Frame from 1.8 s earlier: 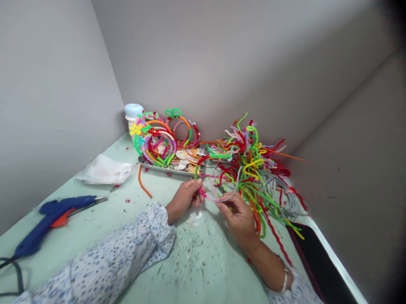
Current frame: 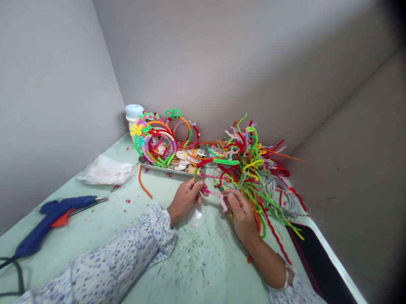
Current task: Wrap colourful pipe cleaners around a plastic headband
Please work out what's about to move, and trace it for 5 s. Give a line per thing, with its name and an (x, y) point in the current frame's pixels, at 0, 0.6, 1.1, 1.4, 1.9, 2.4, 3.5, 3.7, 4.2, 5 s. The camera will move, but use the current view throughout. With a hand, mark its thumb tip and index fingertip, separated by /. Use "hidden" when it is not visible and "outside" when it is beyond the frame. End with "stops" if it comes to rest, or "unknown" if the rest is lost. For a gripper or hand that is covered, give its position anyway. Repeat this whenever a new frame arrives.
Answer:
headband partly wrapped in green, red and pink: (204, 162) (211, 171) (209, 166) (205, 162) (208, 167) (215, 246) (208, 243) (208, 245) (204, 249) (207, 245)
pale pink pipe cleaner: (220, 198) (219, 207) (219, 205) (218, 206) (222, 202) (220, 194) (213, 183) (212, 185) stops
left hand: (203, 181)/(206, 189) (206, 185)/(208, 192) (203, 183)/(206, 190) (203, 181)/(205, 189) (205, 185)/(207, 190) (214, 191)/(215, 203) (215, 195)/(216, 197) stops
right hand: (230, 194)/(224, 194) (224, 195)/(222, 197) (221, 196)/(220, 198) (222, 197)/(220, 199) (232, 195)/(229, 193) (235, 195)/(232, 190) (224, 199)/(220, 193) (224, 198)/(220, 194) (223, 197)/(219, 196) (221, 195)/(218, 196)

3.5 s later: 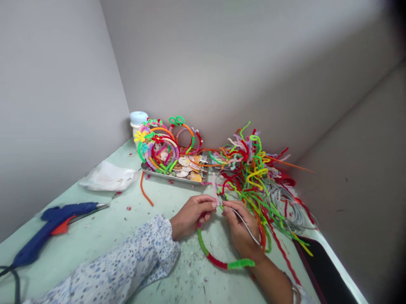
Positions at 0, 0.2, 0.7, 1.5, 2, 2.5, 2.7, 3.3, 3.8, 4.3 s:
headband partly wrapped in green, red and pink: (211, 258) (210, 259) (206, 263) (209, 259) (210, 262) (213, 260) (212, 260) (212, 260) (213, 265) (216, 265)
pale pink pipe cleaner: (216, 193) (215, 194) (215, 194) (215, 197) (218, 198) (219, 197) (218, 197) (219, 205) (214, 204) (223, 212)

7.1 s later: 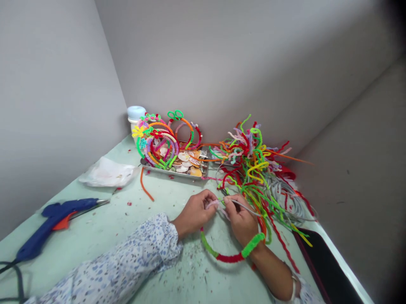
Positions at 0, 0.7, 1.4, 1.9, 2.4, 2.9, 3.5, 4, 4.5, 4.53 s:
headband partly wrapped in green, red and pink: (218, 257) (215, 249) (203, 236) (198, 233) (211, 252) (211, 259) (206, 257) stops
pale pink pipe cleaner: (216, 205) (217, 202) (217, 204) (216, 204) (216, 201) (221, 199) stops
right hand: (228, 200)/(225, 203) (222, 202)/(218, 202) (223, 204)/(218, 205) stops

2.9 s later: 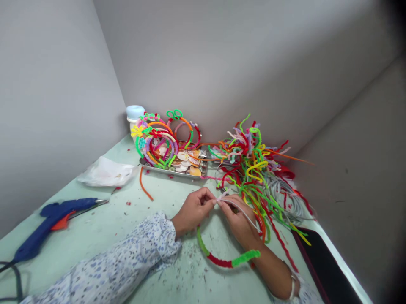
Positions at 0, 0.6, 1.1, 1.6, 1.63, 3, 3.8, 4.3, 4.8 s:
headband partly wrapped in green, red and pink: (211, 258) (205, 255) (204, 253) (205, 254) (206, 254) (207, 254) (215, 249) (216, 249) (211, 248)
pale pink pipe cleaner: (220, 198) (220, 194) (219, 194) (218, 195) (218, 195) (214, 196) stops
right hand: (222, 202)/(219, 202) (221, 203)/(219, 204) (221, 203)/(218, 204) (221, 203)/(219, 204) (221, 203)/(219, 204) (221, 203)/(220, 205) (224, 201)/(224, 195) (228, 198)/(226, 199) (227, 200)/(225, 200)

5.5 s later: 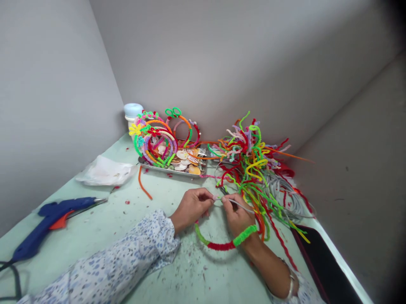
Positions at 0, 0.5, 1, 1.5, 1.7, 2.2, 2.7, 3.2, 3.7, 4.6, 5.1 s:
headband partly wrapped in green, red and pink: (210, 245) (212, 247) (212, 253) (213, 253) (211, 250) (214, 254) (212, 252) (217, 255) (216, 256) (215, 261) (218, 261)
pale pink pipe cleaner: (213, 198) (214, 198) (214, 203) (221, 210) (221, 211) (222, 210) (221, 212) (219, 209) (215, 206) stops

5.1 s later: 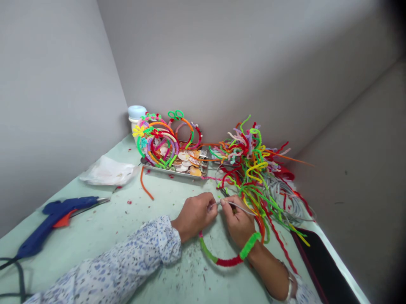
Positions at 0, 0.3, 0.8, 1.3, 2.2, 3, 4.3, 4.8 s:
headband partly wrapped in green, red and pink: (218, 262) (220, 254) (223, 254) (223, 257) (211, 254) (214, 253) (212, 245) (211, 244)

